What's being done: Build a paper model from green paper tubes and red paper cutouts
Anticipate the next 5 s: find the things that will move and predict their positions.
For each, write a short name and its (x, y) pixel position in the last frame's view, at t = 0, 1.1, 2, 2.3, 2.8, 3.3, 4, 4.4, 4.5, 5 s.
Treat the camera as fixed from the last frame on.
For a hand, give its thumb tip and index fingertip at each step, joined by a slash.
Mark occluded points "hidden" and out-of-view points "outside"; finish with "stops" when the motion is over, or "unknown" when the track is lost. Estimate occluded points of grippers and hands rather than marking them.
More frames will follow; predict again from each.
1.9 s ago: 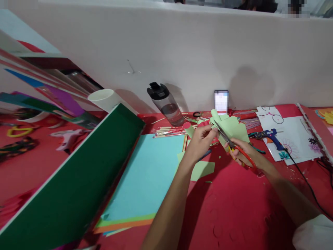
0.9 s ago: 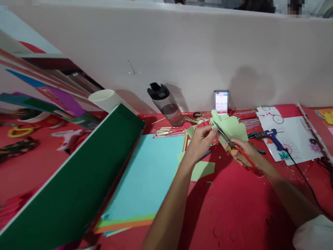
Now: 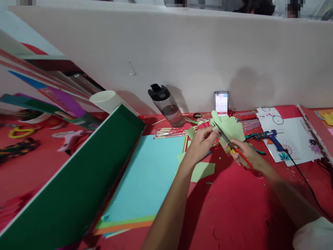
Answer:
light green paper sheet: (231, 131) (231, 130) (235, 123) (226, 121) (228, 125) (228, 125) (227, 124) (228, 126) (228, 127) (231, 124)
right hand: (228, 153)/(226, 150) (226, 150)/(225, 150) (231, 149)/(227, 148) (234, 148)/(227, 148) (236, 151)/(228, 148) (232, 148)/(229, 148) (232, 147)/(229, 147) (233, 148)/(229, 147) (234, 148)/(230, 147) (239, 152)/(229, 149)

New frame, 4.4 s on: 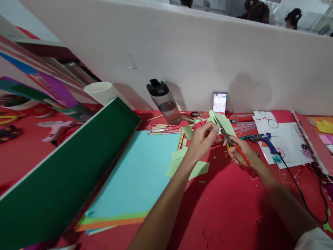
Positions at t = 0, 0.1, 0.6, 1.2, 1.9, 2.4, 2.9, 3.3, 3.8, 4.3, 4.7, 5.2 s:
red and yellow handled scissors: (229, 142) (230, 143) (230, 143) (230, 143) (229, 143) (230, 143) (230, 143) (232, 143) (241, 159) (247, 151) (247, 152) (246, 143)
light green paper sheet: (225, 126) (225, 126) (228, 123) (240, 124) (241, 125) (241, 125) (240, 127) (243, 128) (250, 147) (246, 136) (236, 149) (222, 187)
small light green paper cutout: hidden hidden hidden hidden hidden hidden (217, 127) (219, 130) (224, 138) (229, 146) (226, 157) (223, 168)
left hand: (219, 126)/(215, 136) (219, 127)/(215, 136) (220, 126)/(214, 136) (221, 127)/(214, 127) (219, 124)/(214, 132) (221, 125)/(215, 132) (222, 125)/(215, 133) (222, 129)/(217, 133) (228, 146)/(227, 148) (232, 145)/(228, 147) (233, 142)/(226, 143) (223, 167)/(221, 170)
right hand: (228, 147)/(224, 147) (229, 148)/(225, 147) (233, 151)/(224, 149) (228, 148)/(223, 148) (228, 153)/(224, 149) (227, 149)/(224, 149) (226, 148)/(226, 150) (239, 146)/(225, 150) (257, 151)/(227, 162) (260, 139)/(241, 153) (262, 140)/(244, 155) (261, 135)/(238, 146)

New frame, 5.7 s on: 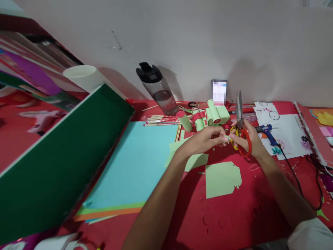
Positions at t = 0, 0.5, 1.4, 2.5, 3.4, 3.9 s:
red and yellow handled scissors: (240, 128) (246, 124) (245, 124) (231, 132) stops
small light green paper cutout: (227, 139) (229, 130) (229, 128) (214, 115) (217, 117) (217, 117)
left hand: (230, 138)/(224, 143) (231, 135)/(227, 137) (231, 131)/(225, 135) (215, 114)/(213, 120) (220, 117)/(218, 124) (220, 118)/(218, 124)
right hand: (228, 137)/(233, 127) (233, 131)/(239, 122) (232, 131)/(239, 123) (226, 141)/(226, 135) (225, 138)/(225, 138) (224, 138)/(225, 138)

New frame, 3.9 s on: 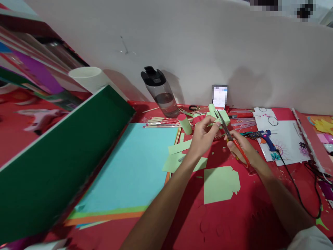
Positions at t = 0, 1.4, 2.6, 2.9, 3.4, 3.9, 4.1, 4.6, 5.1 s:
red and yellow handled scissors: (231, 138) (230, 138) (230, 137) (230, 137) (245, 128) (243, 128) (242, 129) (244, 128) (232, 135)
small light green paper cutout: (218, 122) (219, 121) (220, 123) (220, 123) (227, 133) (230, 138) (229, 136) (229, 135) (218, 122)
left hand: (220, 122)/(218, 128) (223, 122)/(218, 131) (224, 124)/(216, 133) (225, 124)/(216, 133) (229, 135)/(225, 140) (230, 140)/(226, 144) (228, 135)/(225, 139) (228, 136)/(225, 138) (220, 123)/(217, 128)
right hand: (225, 143)/(225, 142) (224, 143)/(226, 142) (225, 141)/(225, 143) (224, 141)/(226, 143) (231, 134)/(238, 129) (230, 137)/(237, 128) (230, 136)/(236, 129) (231, 135)/(238, 128) (226, 143)/(225, 138)

